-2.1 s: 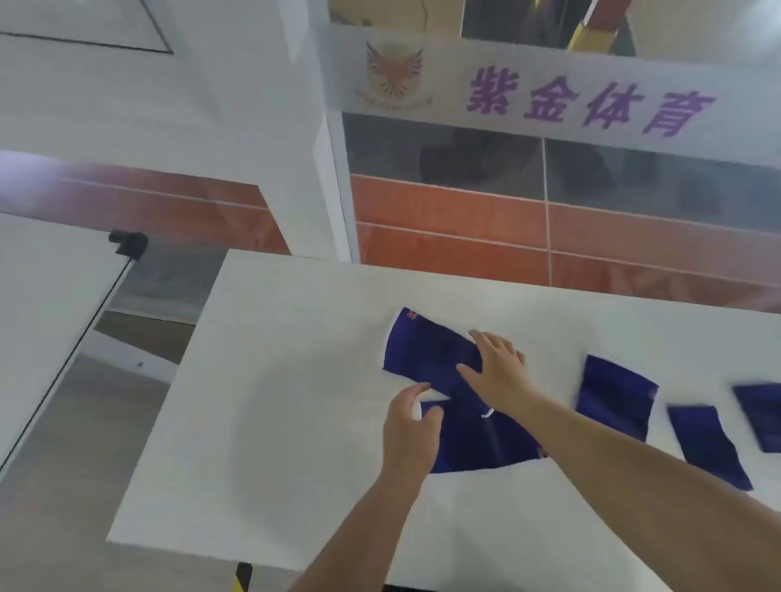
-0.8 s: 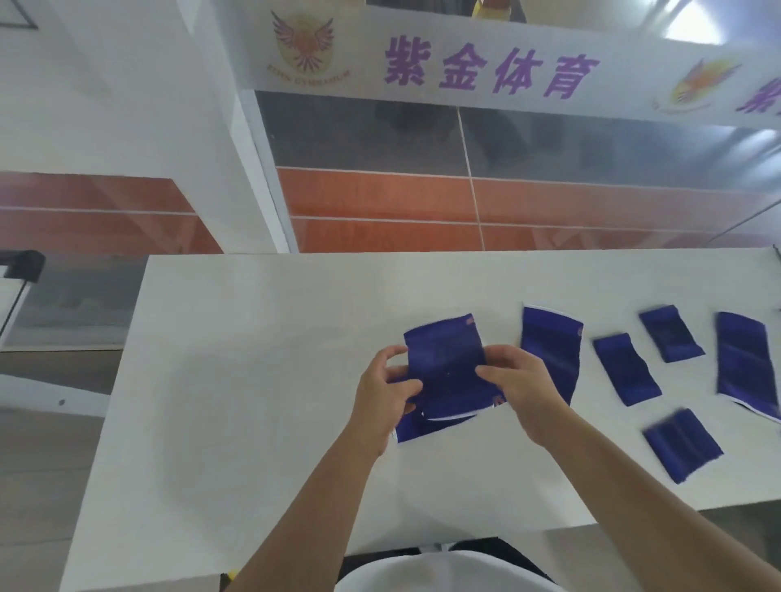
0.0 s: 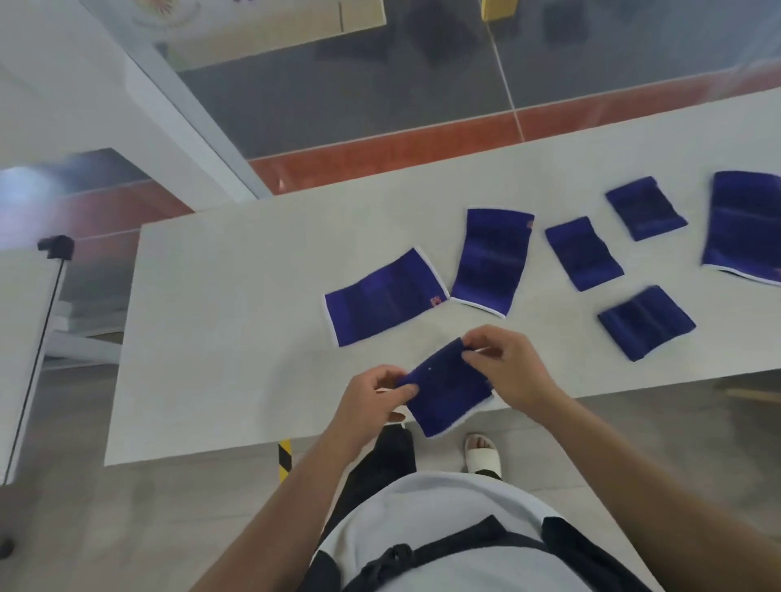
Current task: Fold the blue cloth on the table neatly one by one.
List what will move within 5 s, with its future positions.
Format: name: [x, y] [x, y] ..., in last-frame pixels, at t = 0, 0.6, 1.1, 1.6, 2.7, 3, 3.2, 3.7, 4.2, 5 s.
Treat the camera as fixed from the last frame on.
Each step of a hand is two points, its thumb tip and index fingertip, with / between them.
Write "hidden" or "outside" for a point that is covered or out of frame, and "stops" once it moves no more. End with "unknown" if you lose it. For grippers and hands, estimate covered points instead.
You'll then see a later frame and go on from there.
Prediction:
large blue cloth with white trim: [448, 387] [423, 380] [429, 376] [427, 378] [423, 364] stops
small blue cloth: [646, 322] [646, 322] [646, 322] [646, 322] [646, 322] [646, 322] [646, 322] [646, 322] [638, 323] [634, 311]
left hand: [414, 382]/[412, 379] [433, 429]/[417, 393] [436, 415]/[433, 404] [441, 410]/[444, 395] [436, 370]/[416, 333] [402, 321]/[392, 295] [384, 295]/[381, 271] [400, 317]/[406, 279] [522, 368]/[522, 333] [621, 324]/[588, 293]
right hand: [469, 353]/[461, 346] [458, 388]/[456, 361] [454, 401]/[457, 367] [468, 408]/[466, 369] [470, 406]/[459, 370] [456, 363]/[454, 332] [454, 354]/[460, 326] [517, 355]/[527, 335] [640, 322]/[675, 300] [658, 300]/[653, 283]

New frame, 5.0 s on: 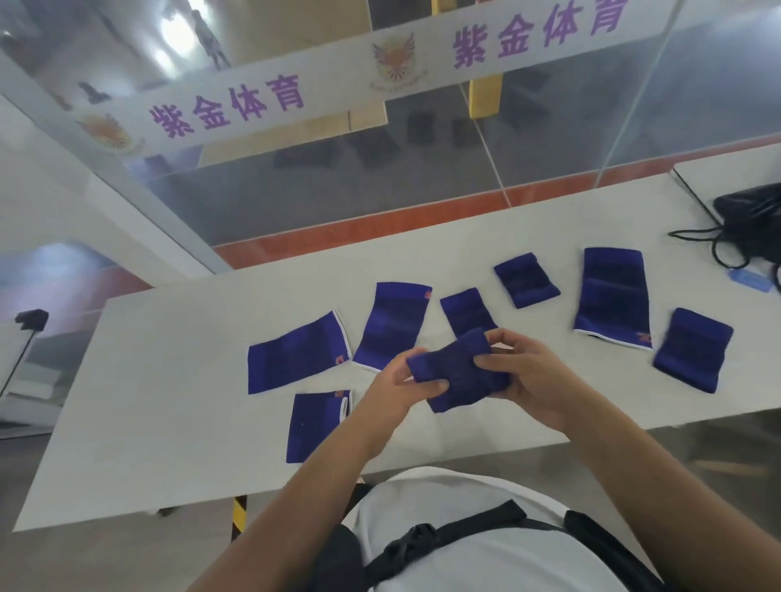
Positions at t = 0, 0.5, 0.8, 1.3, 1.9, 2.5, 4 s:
small blue cloth: [459, 371] [467, 377] [461, 385] [432, 417] stops
small blue cloth: [467, 312] [467, 312] [467, 312] [467, 312] [467, 312] [467, 319] [501, 405]
left hand: [448, 383]/[434, 356] [454, 377]/[463, 357] [452, 379]/[451, 361] [421, 419]/[414, 399] [426, 436]/[419, 404] [425, 422]/[414, 380] [498, 405]/[488, 360]
right hand: [473, 361]/[472, 346] [469, 372]/[465, 358] [470, 378]/[469, 368] [444, 407]/[443, 400] [442, 417]/[440, 400] [472, 343]/[475, 315] [514, 388]/[513, 382]

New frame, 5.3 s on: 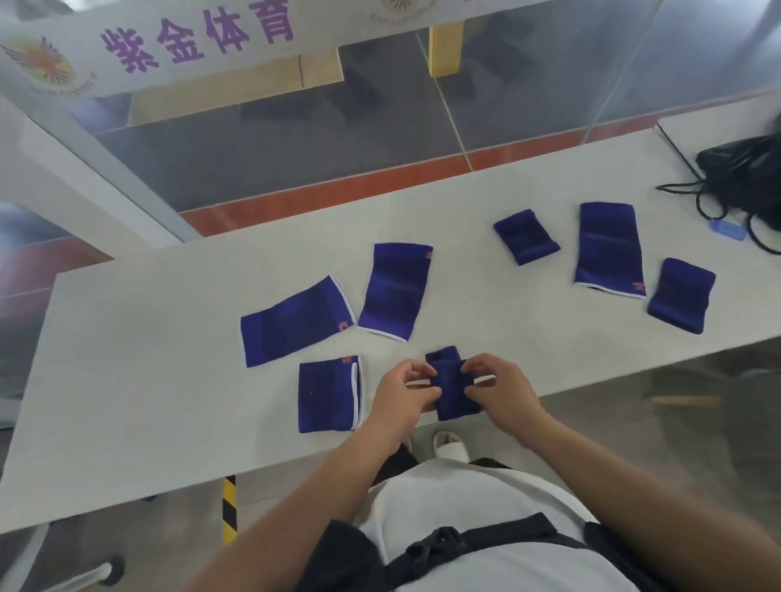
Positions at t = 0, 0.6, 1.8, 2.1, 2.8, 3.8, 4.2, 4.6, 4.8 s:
small blue cloth: [454, 388] [446, 374] [450, 382] stops
small blue cloth: [681, 294] [681, 294] [681, 294] [681, 294] [679, 295] [674, 332] [630, 306] [510, 273] [461, 297]
left hand: [438, 387]/[436, 373] [438, 381]/[432, 361] [493, 362]/[493, 314] [535, 363]/[538, 315] [574, 350]/[560, 316] [657, 326]/[660, 303] [604, 311]/[600, 301] [498, 282]/[491, 269] [442, 287]/[433, 261]
right hand: [473, 391]/[461, 375] [469, 377]/[456, 362] [550, 390]/[570, 363] [635, 382]/[656, 355] [677, 309]/[681, 279] [684, 333]/[672, 321] [653, 326]/[649, 307] [526, 273]/[521, 266] [476, 283]/[469, 281]

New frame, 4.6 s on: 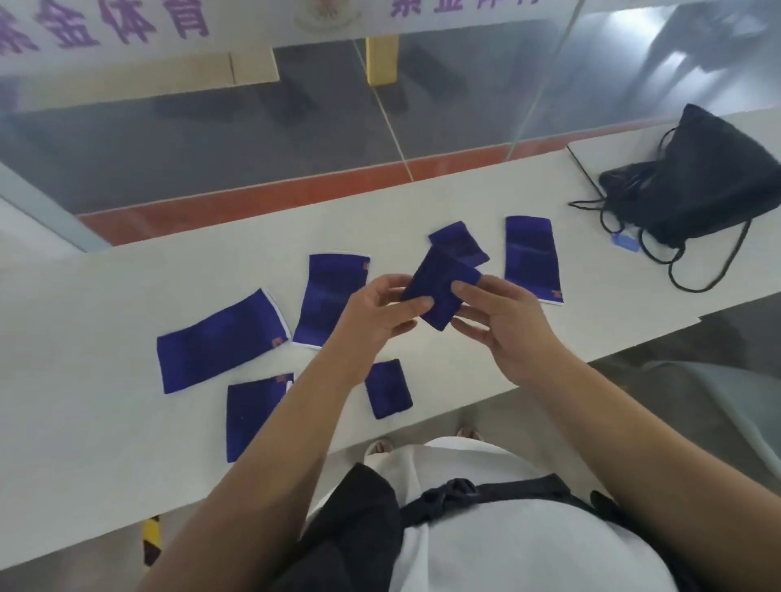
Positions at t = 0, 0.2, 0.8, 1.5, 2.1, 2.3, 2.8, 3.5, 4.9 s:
small blue cloth: [441, 287] [394, 312] [389, 383] stops
small blue cloth: [460, 243] [460, 243] [460, 243] [460, 243] [460, 243] [460, 243] [463, 245] [478, 315] [463, 322]
left hand: [429, 297]/[423, 283] [375, 303]/[366, 276] [374, 393]/[373, 369] [377, 393]/[372, 371] [380, 366]/[373, 341] [414, 331]/[405, 304] [480, 259]/[460, 228] [500, 326]/[477, 306] [467, 328]/[446, 318]
right hand: [455, 288]/[451, 281] [408, 298]/[402, 295] [405, 376]/[400, 369] [407, 380]/[398, 368] [423, 357]/[424, 342] [470, 338]/[477, 320] [552, 329]/[551, 305] [557, 306]/[547, 295] [488, 308]/[483, 311]

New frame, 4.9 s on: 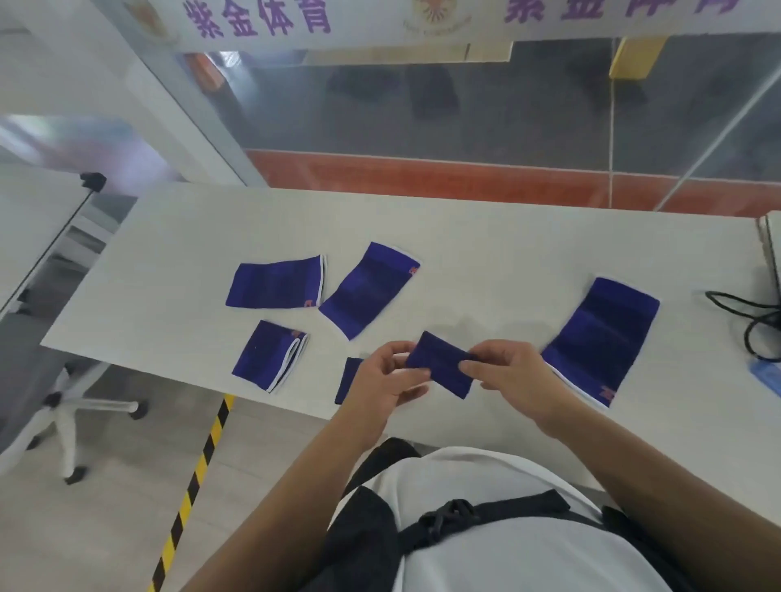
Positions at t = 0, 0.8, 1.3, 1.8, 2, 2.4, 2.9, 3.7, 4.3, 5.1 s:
large blue cloth with white trim: [603, 338] [603, 338] [603, 338] [603, 338] [603, 338] [603, 338] [601, 339] [566, 358] [579, 335] [528, 385]
small blue cloth: [442, 364] [354, 380] [362, 384] stops
left hand: [428, 370]/[421, 351] [338, 376]/[339, 358] [347, 383]/[354, 364] [352, 383]/[354, 365] [349, 374]/[353, 360] [414, 349]/[430, 319] [551, 349]/[563, 309] [558, 345]/[574, 329] [580, 354]/[558, 293] [511, 371]/[510, 358]
right hand: [462, 363]/[457, 363] [367, 380]/[362, 367] [375, 387]/[371, 374] [377, 381]/[374, 372] [370, 378]/[375, 367] [478, 394]/[499, 377] [609, 384]/[644, 355] [598, 369]/[609, 339] [613, 344]/[606, 347] [557, 386]/[554, 379]

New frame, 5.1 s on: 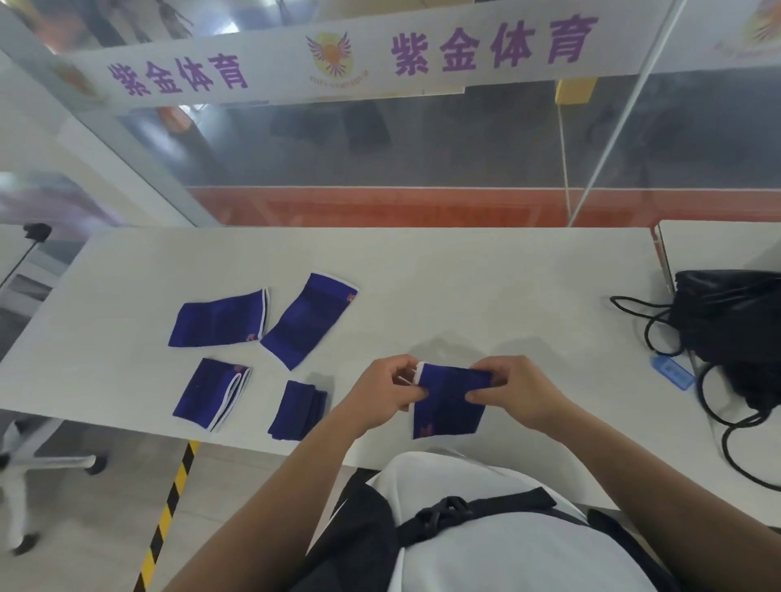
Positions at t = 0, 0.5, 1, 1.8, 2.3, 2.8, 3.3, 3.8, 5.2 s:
large blue cloth with white trim: [220, 320] [220, 320] [220, 320] [220, 320] [220, 320] [224, 320] [202, 313] [166, 335] [106, 362]
large blue cloth with white trim: [448, 399] [347, 371] [237, 387] [219, 394] stops
left hand: [428, 387]/[428, 374] [307, 379]/[308, 361] [188, 399]/[191, 377] [180, 390]/[187, 362] [191, 394]/[199, 361] [218, 331]/[224, 290] [201, 299]/[209, 282] [152, 303]/[159, 294] [88, 343]/[105, 316]
right hand: [470, 397]/[467, 391] [370, 370]/[358, 363] [225, 410]/[221, 377] [194, 409]/[212, 373] [193, 409]/[217, 374] [229, 386]/[248, 374] [228, 388]/[246, 372] [190, 324]/[196, 331] [131, 339]/[125, 341]

